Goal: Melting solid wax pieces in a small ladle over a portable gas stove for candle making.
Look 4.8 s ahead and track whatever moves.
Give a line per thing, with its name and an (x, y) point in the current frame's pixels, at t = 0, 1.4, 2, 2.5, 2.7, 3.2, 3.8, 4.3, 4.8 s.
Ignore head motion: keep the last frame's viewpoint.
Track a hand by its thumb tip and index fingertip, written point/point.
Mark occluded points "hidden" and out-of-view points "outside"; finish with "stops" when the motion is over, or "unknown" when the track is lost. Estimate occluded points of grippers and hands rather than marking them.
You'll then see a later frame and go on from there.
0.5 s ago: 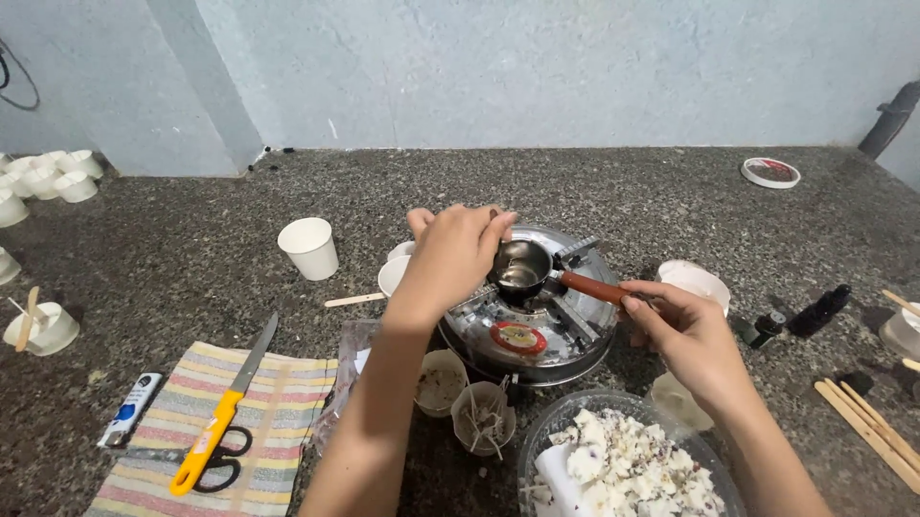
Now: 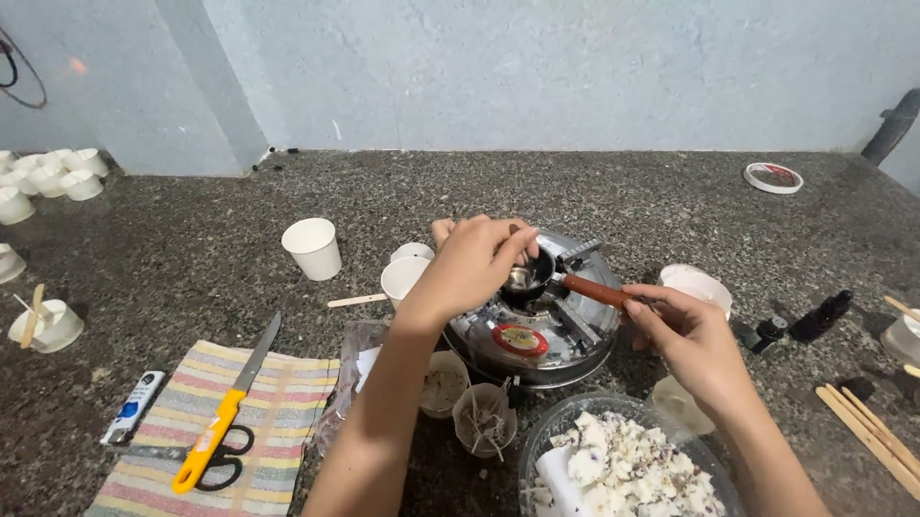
small metal stirring spoon: (522, 257) (517, 255) (503, 248) (510, 254) (520, 257) (503, 249) (518, 256) (501, 249) (513, 255)
left hand: (529, 233)/(528, 266) (526, 233)/(528, 268) (512, 224)/(517, 257) (511, 227)/(516, 249) (533, 231)/(538, 269) (510, 221)/(511, 259) (529, 233)/(535, 269) (505, 228)/(508, 256) (526, 229)/(531, 267)

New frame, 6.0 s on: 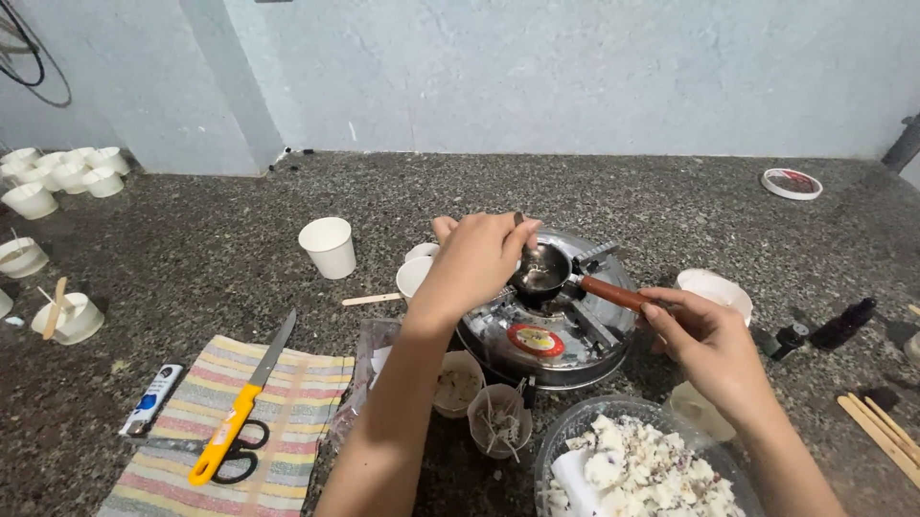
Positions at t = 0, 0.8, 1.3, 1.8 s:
small metal stirring spoon: (525, 248) (542, 257) (541, 258) (526, 248)
left hand: (534, 218)/(532, 260) (542, 234)/(550, 254) (553, 234)/(553, 272) (533, 220)/(530, 229)

